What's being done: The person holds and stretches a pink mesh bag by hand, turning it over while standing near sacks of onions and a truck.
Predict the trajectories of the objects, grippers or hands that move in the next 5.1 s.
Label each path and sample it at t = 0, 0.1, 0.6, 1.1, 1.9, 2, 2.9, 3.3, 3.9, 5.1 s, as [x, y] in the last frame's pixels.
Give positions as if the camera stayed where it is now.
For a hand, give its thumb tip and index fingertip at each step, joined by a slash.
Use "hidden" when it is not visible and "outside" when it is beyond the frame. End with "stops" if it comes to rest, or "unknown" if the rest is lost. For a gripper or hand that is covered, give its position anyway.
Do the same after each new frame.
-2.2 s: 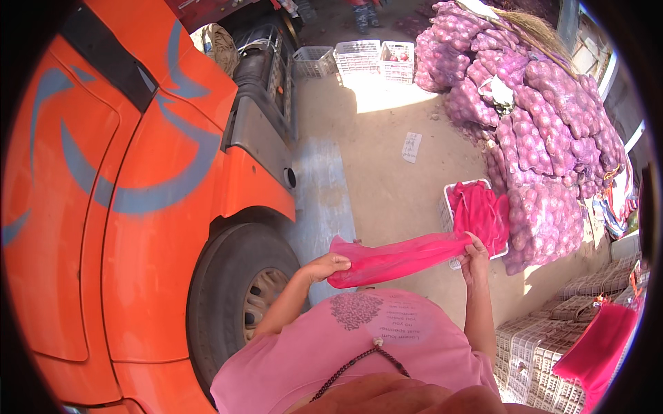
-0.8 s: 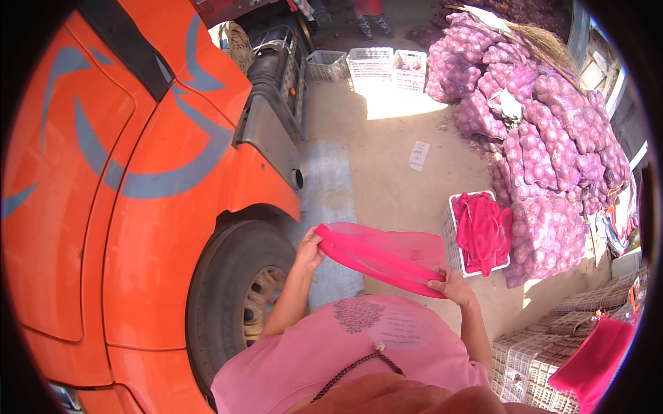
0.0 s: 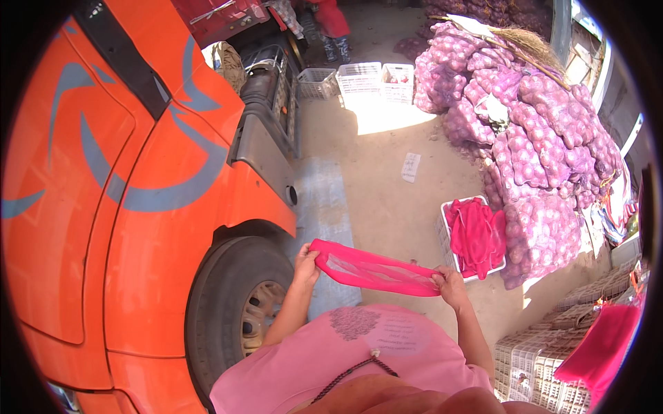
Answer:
pink mesh bag: [375, 269] [384, 271] [373, 277] [386, 276] [365, 271] [366, 271] [394, 267] [379, 271] [386, 266] [381, 271]
left hand: [322, 250]/[320, 245] [331, 256]/[331, 251] [316, 247]/[314, 243] [308, 248]/[322, 263] [298, 235]/[305, 236] [301, 235]/[307, 235] [324, 247]/[338, 250] [322, 246]/[323, 243] [316, 237]/[327, 240] [325, 247]/[322, 240]
right hand: [440, 276]/[439, 269] [452, 269]/[451, 262] [424, 287]/[420, 289] [448, 267]/[444, 265] [423, 283]/[411, 284] [418, 285]/[408, 286] [462, 261]/[455, 255] [429, 285]/[429, 279] [448, 272]/[439, 274] [434, 287]/[435, 280]

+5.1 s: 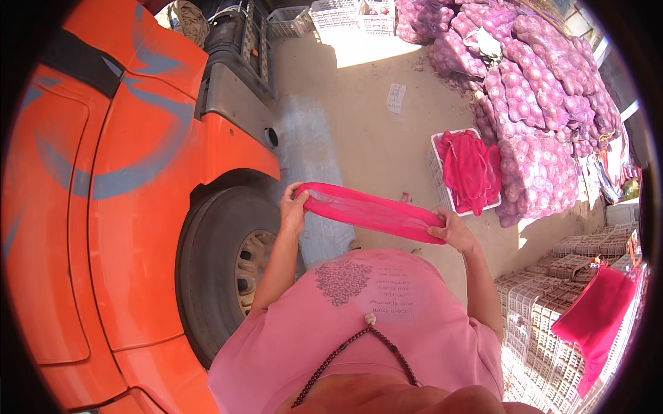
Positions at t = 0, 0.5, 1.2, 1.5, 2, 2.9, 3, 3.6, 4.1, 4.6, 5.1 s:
pink mesh bag: [370, 212] [377, 211] [374, 212] [403, 214] [370, 209] [401, 208] [386, 203] [396, 204] [383, 197] [396, 205] [408, 196]
left hand: [307, 190]/[303, 184] [287, 182]/[302, 177] [303, 187]/[305, 182] [341, 210]/[351, 199] [302, 179]/[306, 169] [340, 208]/[342, 204] [318, 195]/[317, 190] [308, 176]/[318, 188] [313, 177]/[312, 171] [304, 181]/[318, 181] [359, 144]/[374, 145]
right hand: [428, 229]/[430, 220] [444, 206]/[433, 207] [433, 219]/[430, 219] [474, 192]/[471, 188] [427, 220]/[417, 220] [466, 184]/[459, 177] [448, 196]/[438, 197] [478, 184]/[463, 187] [454, 199]/[456, 195] [466, 200]/[460, 196] [446, 249]/[446, 237]

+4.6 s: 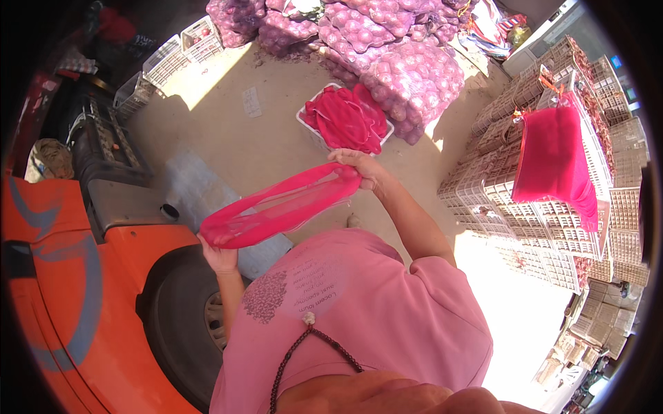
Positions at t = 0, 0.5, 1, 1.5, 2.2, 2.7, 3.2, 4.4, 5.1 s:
pink mesh bag: [282, 205] [290, 188] [364, 105] [372, 114] [372, 114] hidden hidden hidden hidden
pink mesh bag: [554, 158] [554, 158] [554, 158] [568, 166] [543, 155] [374, 121] [268, 220] [259, 229] [281, 223]
left hand: [196, 238]/[205, 231] [220, 177]/[233, 167] [270, 199]/[275, 193] [288, 180]/[294, 178] [283, 199]/[288, 196] [282, 170]/[256, 155] [255, 213]/[251, 212] [248, 234]/[248, 227] [260, 235]/[263, 230]
right hand: [339, 157]/[331, 157] [351, 210]/[345, 199] [389, 129]/[404, 114] [533, 140]/[536, 137] [510, 129]/[512, 129] [337, 145]/[341, 143] [298, 195]/[299, 191] [291, 233]/[291, 231] [310, 180]/[304, 178]

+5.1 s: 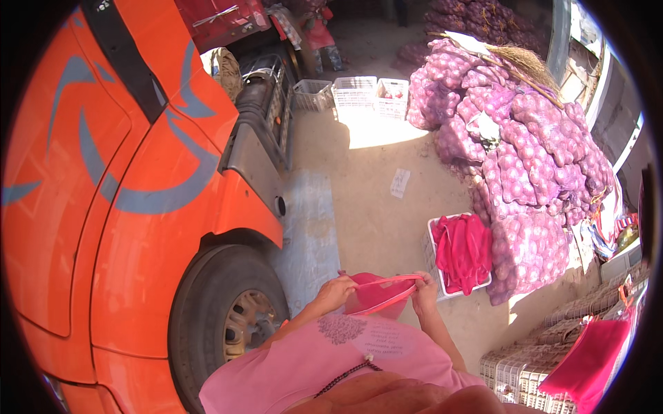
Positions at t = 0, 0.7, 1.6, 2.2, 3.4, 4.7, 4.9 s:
pink mesh bag: [378, 293] [376, 296] [371, 288] [351, 297] [361, 289] [366, 287] [369, 290]
left hand: [351, 288]/[355, 286] [311, 289]/[312, 288] [313, 268]/[319, 269] [297, 265]/[302, 261] [308, 277]/[302, 272] [289, 260]/[310, 270] [315, 271]/[321, 270]
right hand: [415, 279]/[413, 274] [428, 280]/[425, 275] [434, 285]/[433, 279] [397, 299]/[393, 304] [421, 282]/[419, 278] [430, 278]/[426, 280] [426, 280]/[425, 288]

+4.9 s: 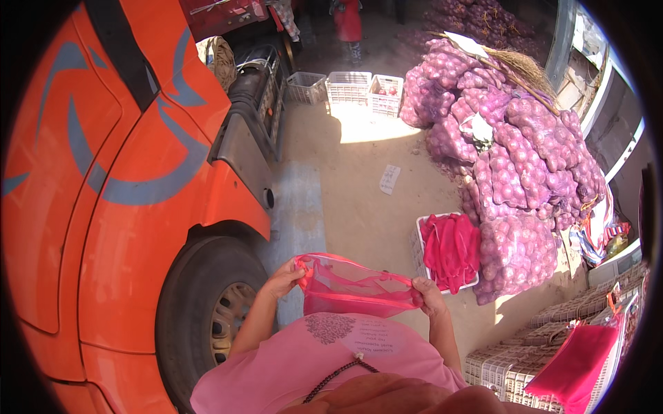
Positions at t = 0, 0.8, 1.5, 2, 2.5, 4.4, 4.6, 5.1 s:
pink mesh bag: [357, 287] [350, 283] [341, 291] [350, 286] [334, 286] [390, 411] outside outside
left hand: [303, 267]/[309, 265] [297, 274]/[303, 275] [282, 268]/[280, 264] [283, 271]/[296, 276] [276, 268]/[276, 263] [410, 351]/[412, 347] [444, 377]/[448, 375] outside
right hand: [415, 278]/[414, 286] [419, 271]/[415, 272] [400, 291]/[401, 286] [421, 267]/[416, 266] [396, 284]/[396, 279] outside outside outside

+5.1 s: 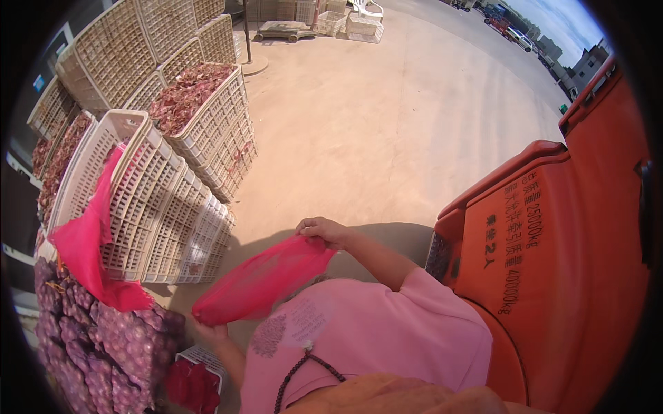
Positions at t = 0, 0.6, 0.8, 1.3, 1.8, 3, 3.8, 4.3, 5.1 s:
pink mesh bag: [265, 278] [308, 210] [322, 197] [323, 183] [327, 189] [338, 249] [349, 231] [354, 241] [346, 254]
left hand: [190, 312]/[200, 300] [271, 263]/[259, 255] [279, 243]/[272, 236] [306, 261]/[301, 262] [309, 266]/[310, 259] [340, 316]/[333, 304] [350, 297]/[347, 288] [330, 312]/[324, 315] [332, 317]/[324, 322]
right hand: [304, 235]/[300, 235] [344, 191]/[341, 192] [358, 180]/[356, 180] [344, 149]/[342, 151] [326, 136]/[327, 141] [311, 186]/[309, 196] [322, 174]/[316, 181] [360, 188]/[367, 194] [346, 195]/[343, 198]

